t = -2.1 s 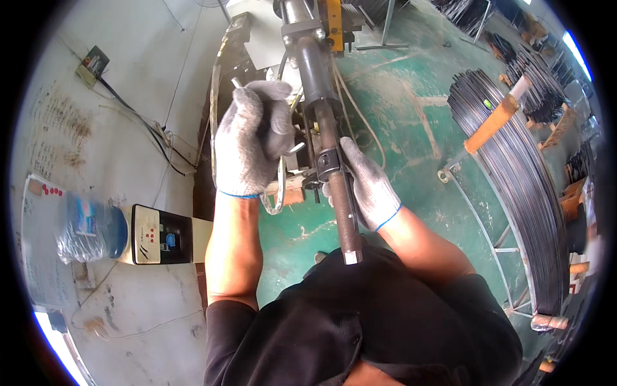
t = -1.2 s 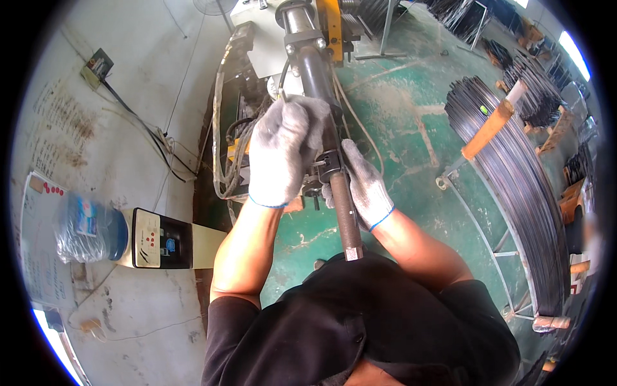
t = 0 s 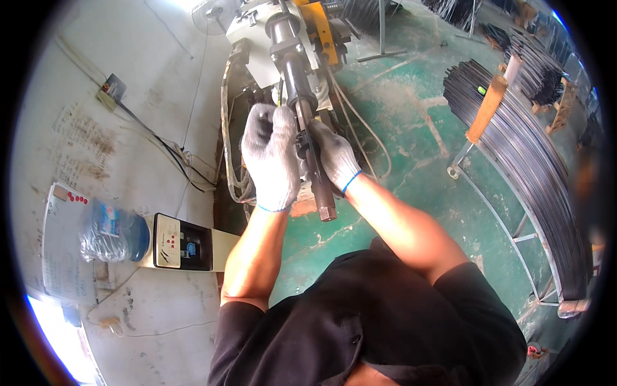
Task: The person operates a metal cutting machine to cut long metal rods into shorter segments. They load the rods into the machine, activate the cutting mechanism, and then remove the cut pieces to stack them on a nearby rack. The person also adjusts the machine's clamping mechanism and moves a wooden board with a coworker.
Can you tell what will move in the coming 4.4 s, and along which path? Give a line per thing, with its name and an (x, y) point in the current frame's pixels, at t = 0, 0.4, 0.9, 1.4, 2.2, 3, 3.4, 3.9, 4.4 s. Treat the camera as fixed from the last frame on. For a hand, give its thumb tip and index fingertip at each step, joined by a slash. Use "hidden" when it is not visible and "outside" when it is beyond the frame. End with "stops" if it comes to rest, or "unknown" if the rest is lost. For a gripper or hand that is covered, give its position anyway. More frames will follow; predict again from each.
L-shaped metal hex key: (274, 130) (278, 168) (270, 141) (280, 131) (284, 117) (280, 110) (280, 109) (274, 110) (287, 131)
left hand: (283, 110)/(286, 122) (296, 155)/(299, 164) (242, 93)/(262, 105) (264, 80)/(277, 92) (275, 74)/(286, 86) (276, 77)/(284, 89) (274, 76)/(285, 88) (261, 79)/(280, 87) (267, 86)/(278, 103)
right hand: (316, 120)/(301, 137) (318, 119)/(304, 137) (318, 125)/(308, 142) (320, 126)/(311, 142) (333, 121)/(297, 138) (326, 125)/(296, 137) (325, 126)/(298, 140) (324, 124)/(300, 138) (321, 121)/(302, 130)

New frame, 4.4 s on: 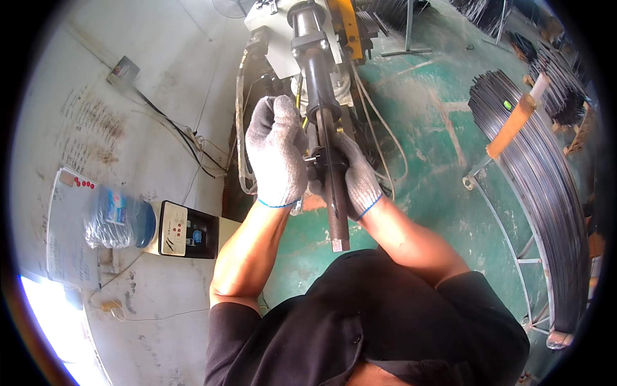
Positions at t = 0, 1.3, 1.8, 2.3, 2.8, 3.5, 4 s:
L-shaped metal hex key: (301, 154) (228, 202) (337, 199) (386, 197) (458, 130) (514, 133) (514, 132)
left hand: (282, 96)/(293, 115) (267, 174)/(253, 183) (296, 239)/(292, 240) (380, 189)/(372, 189) (430, 107)/(430, 109) (438, 59)/(439, 61) (442, 40)/(443, 42)
right hand: (340, 134)/(319, 141) (341, 137)/(308, 154) (312, 153)/(301, 164) (402, 209)/(398, 207) (465, 134)/(463, 140) (510, 131)/(508, 136) (504, 103)/(503, 113)

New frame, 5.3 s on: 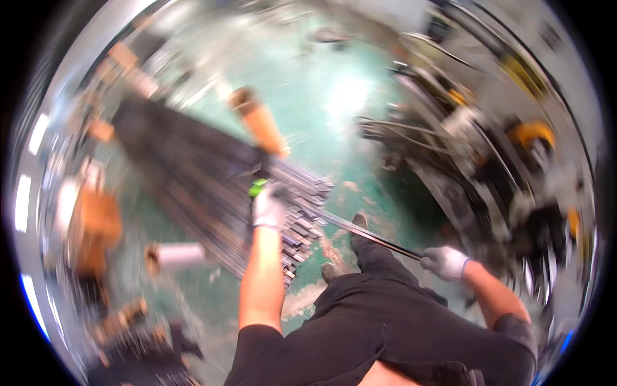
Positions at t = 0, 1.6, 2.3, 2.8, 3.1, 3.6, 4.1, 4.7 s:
pair of long dark metal rods: (371, 236) (544, 239) (524, 189) stops
left hand: (272, 183)/(276, 186) (453, 87)/(455, 86) (415, 75)/(429, 80) (445, 89)/(449, 97) (424, 72)/(429, 78) (442, 85)/(447, 93) (432, 79)/(437, 86) (420, 98)/(424, 106)
right hand: (422, 262)/(428, 264) (542, 226)/(539, 221) (540, 211)/(537, 207) (533, 206)/(527, 200) (539, 218)/(529, 217) (533, 204)/(526, 206) (534, 212)/(525, 216) (536, 215)/(531, 217)

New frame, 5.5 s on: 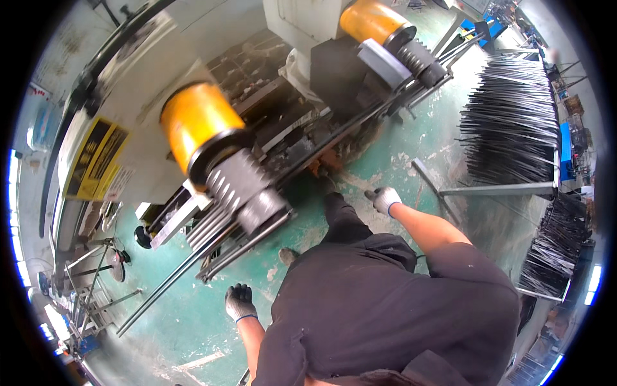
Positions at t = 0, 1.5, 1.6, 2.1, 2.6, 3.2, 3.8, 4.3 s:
pair of long dark metal rods: (323, 150) (323, 150) (323, 150) (323, 150) (323, 150) (323, 150) (328, 126) (324, 130)
left hand: (227, 289)/(231, 285) (339, 278)/(337, 275) (341, 279)/(339, 276) (342, 279)/(340, 276) (238, 311)/(241, 302) unknown
right hand: (366, 192)/(375, 199) (425, 228)/(426, 228) (426, 228)/(428, 228) (428, 219)/(428, 217) (421, 191)/(420, 194) (352, 122)/(343, 124) (338, 80)/(332, 86) (333, 82)/(329, 84)

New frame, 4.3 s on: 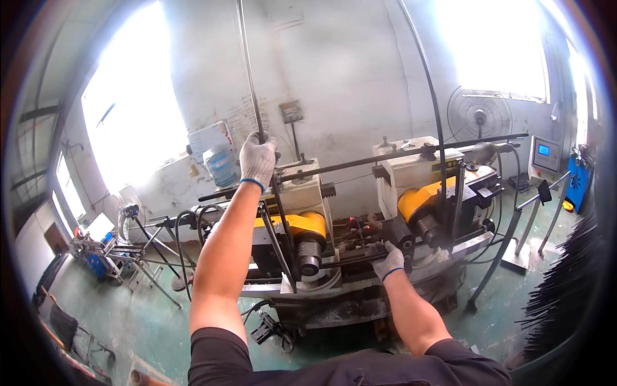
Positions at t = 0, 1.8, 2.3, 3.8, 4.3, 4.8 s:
pair of long dark metal rods: (362, 259) (351, 277) (351, 321) hidden hidden hidden
left hand: (273, 138)/(271, 138) (264, 156)/(265, 159) (184, 234)/(183, 231) unknown
right hand: (388, 243)/(383, 242) (388, 261)/(384, 258) (373, 304)/(371, 303) unknown

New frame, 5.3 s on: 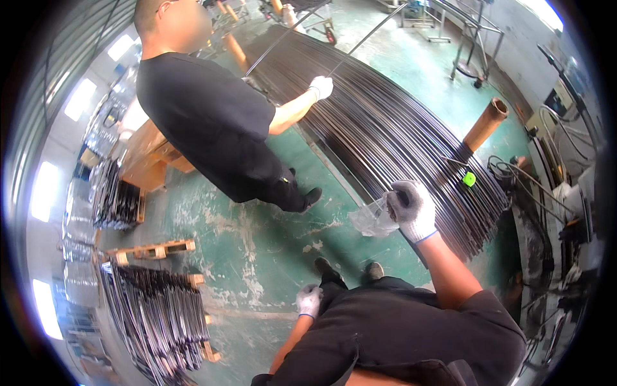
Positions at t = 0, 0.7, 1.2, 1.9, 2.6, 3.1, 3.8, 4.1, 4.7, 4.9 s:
left hand: (316, 288)/(317, 286) (273, 242)/(274, 239) (285, 232)/(286, 232) (276, 225)/(277, 226) (273, 229)/(274, 230) (257, 242)/(259, 244) (220, 232)/(222, 235) (200, 212)/(203, 216) (179, 179)/(181, 182) (171, 173)/(173, 176)
right hand: (393, 194)/(397, 188) (399, 190)/(405, 189) (397, 186)/(403, 192) (395, 175)/(403, 168) (321, 172)/(327, 164) (322, 202)/(327, 199) (295, 177)/(294, 174) (265, 162)/(264, 161) (234, 136)/(234, 134) (231, 139)/(235, 141)

